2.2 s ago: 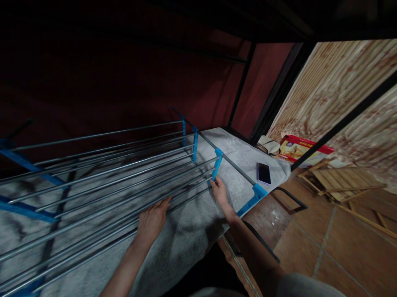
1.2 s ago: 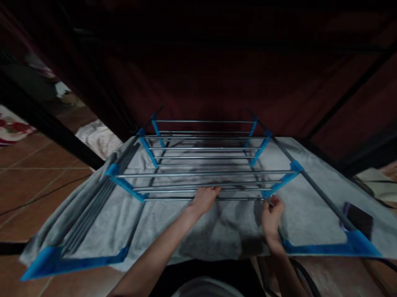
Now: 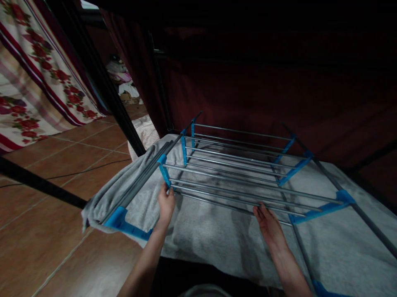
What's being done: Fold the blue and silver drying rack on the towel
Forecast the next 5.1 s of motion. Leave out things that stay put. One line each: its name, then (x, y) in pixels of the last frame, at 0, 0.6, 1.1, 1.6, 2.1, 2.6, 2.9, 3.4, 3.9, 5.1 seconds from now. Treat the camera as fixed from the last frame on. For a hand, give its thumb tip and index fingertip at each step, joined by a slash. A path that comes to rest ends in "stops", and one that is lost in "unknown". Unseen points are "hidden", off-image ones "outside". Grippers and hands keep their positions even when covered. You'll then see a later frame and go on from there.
left hand: (172, 188)/(171, 181) (172, 187)/(171, 181) (172, 187)/(172, 182) (172, 187)/(172, 182) (175, 184)/(170, 175) (171, 179)/(171, 173) stops

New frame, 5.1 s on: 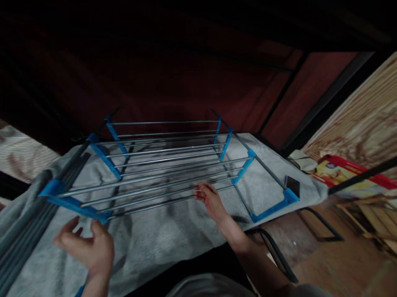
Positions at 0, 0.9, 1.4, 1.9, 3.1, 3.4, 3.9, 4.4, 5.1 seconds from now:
right hand: (203, 186)/(201, 187) (235, 190)/(236, 183) (236, 190)/(237, 183) (236, 190)/(236, 183) (232, 186)/(234, 185) (232, 187)/(233, 186) (230, 192)/(231, 184) (227, 189)/(228, 185) (227, 188)/(229, 185)

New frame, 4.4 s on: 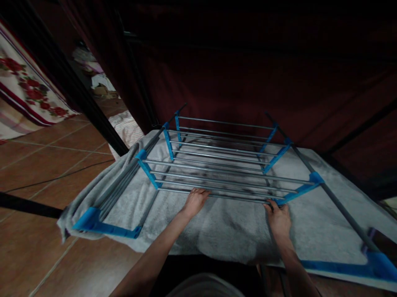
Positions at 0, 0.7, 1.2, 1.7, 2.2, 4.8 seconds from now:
left hand: (208, 197)/(211, 194) (157, 198)/(156, 192) (160, 192)/(160, 192) stops

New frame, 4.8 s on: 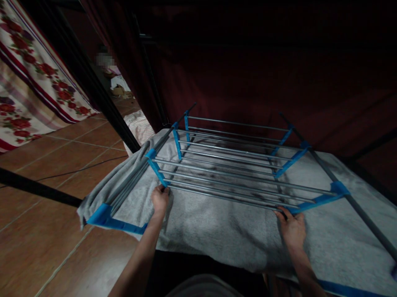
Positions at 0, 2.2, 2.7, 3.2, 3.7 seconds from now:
right hand: (279, 212)/(280, 209) (277, 217)/(284, 209) (237, 205)/(233, 197) stops

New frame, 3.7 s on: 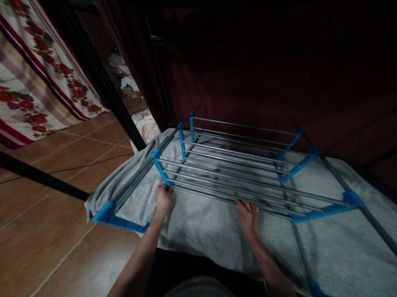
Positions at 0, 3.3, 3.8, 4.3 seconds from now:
right hand: (238, 207)/(233, 201) (294, 227)/(298, 215) (309, 216)/(305, 214) (303, 200)/(298, 202)

